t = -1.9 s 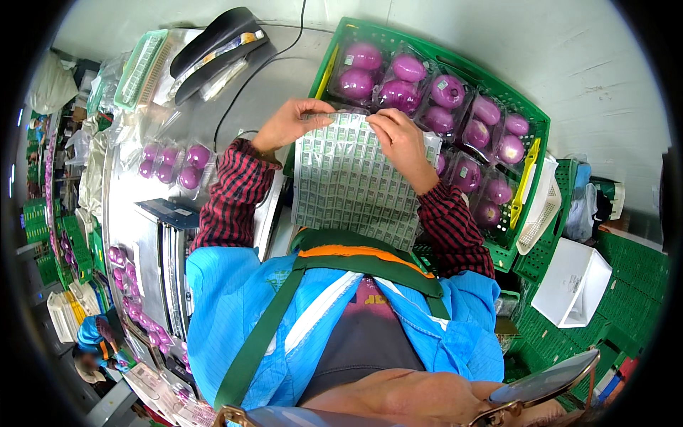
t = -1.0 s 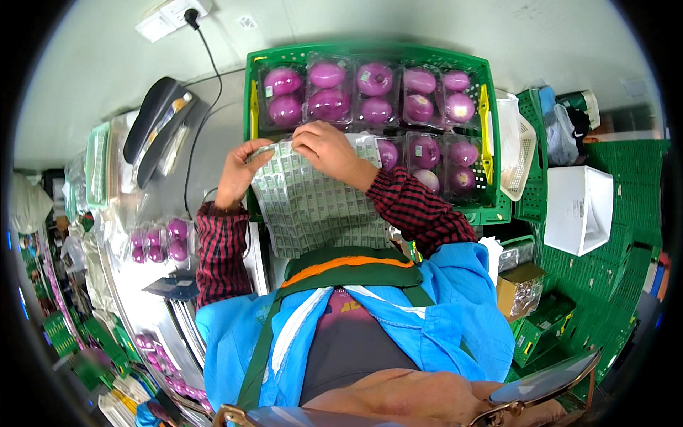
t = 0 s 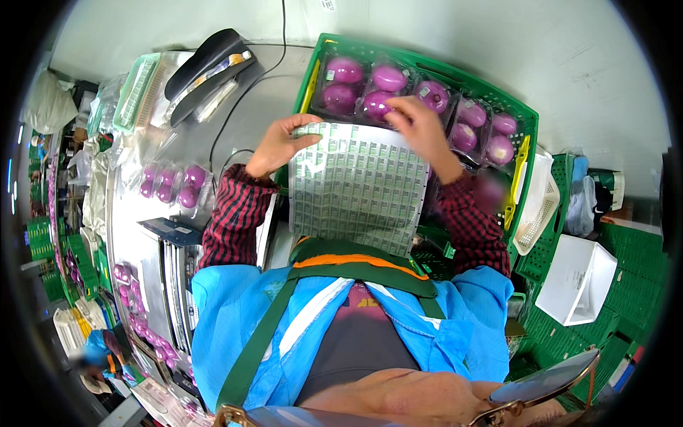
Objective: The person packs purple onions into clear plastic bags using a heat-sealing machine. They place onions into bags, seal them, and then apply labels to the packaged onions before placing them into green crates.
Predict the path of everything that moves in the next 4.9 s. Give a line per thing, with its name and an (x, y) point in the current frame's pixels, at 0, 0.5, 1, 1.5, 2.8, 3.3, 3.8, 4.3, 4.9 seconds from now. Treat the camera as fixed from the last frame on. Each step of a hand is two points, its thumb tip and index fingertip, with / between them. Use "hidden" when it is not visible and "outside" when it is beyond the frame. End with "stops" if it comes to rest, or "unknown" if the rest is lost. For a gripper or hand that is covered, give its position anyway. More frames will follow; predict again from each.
sheet of small sticker labels: (357, 187) (342, 191) (357, 188) (364, 182) (347, 188) (366, 193) (367, 183) (363, 179) (191, 125)
left hand: (319, 139)/(322, 127) (318, 142)/(320, 130) (313, 137)/(315, 129) (306, 139)/(306, 131) (325, 133)/(328, 126) (320, 131)/(324, 124) (317, 130)/(321, 121) (303, 126)/(305, 118) (220, 143)/(236, 139)
right hand: (394, 115)/(395, 105) (354, 139)/(354, 126) (340, 138)/(342, 132) (519, 140)/(520, 141) (367, 140)/(361, 132) (358, 140)/(360, 135) (418, 150)/(420, 137) (394, 140)/(395, 133) (478, 182)/(482, 180)

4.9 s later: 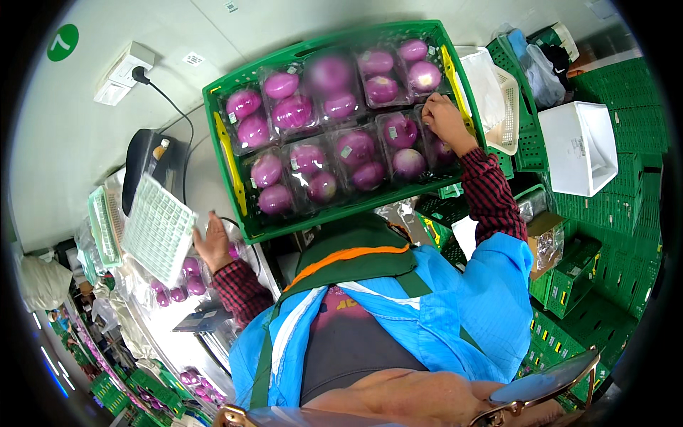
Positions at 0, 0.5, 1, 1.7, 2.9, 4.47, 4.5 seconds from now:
sheet of small sticker labels: (158, 228) (187, 251) hidden hidden hidden hidden hidden
green crate of packaged purple onions: (345, 126) (341, 128) (349, 117) (390, 206) (472, 408) (508, 402) (509, 401)
small sticker label: (366, 57) (363, 58) hidden hidden (487, 410) hidden hidden
small sticker label: (432, 50) (430, 51) (422, 50) (508, 159) (465, 417) hidden hidden
small sticker label: (426, 112) (427, 120) (418, 119) (449, 243) outside hidden hidden
left hand: (191, 226)/(203, 214) (231, 165)/(217, 164) (221, 149)/(224, 162) (213, 147)/(211, 155) (521, 386)/(521, 384) (535, 387)/(535, 384) (534, 386)/(534, 384)
right hand: (428, 116)/(430, 112) (464, 110)/(472, 92) (445, 89)/(449, 88) (494, 251)/(503, 247) outside (480, 425)/(479, 424) (481, 425)/(479, 424)

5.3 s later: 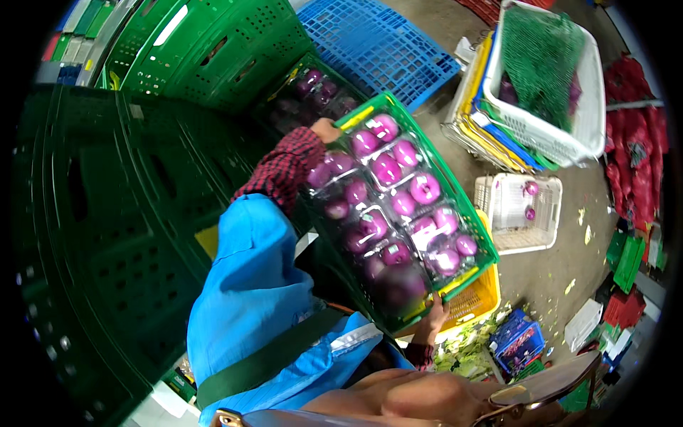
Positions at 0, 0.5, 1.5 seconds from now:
green crate of packaged purple onions: (393, 208) (325, 121) (327, 110)
left hand: (342, 131)/(337, 128) (262, 78)/(259, 79) (266, 68)/(267, 71)
right hand: (435, 293)/(438, 292) (370, 184)/(375, 181) (370, 178)/(372, 180)

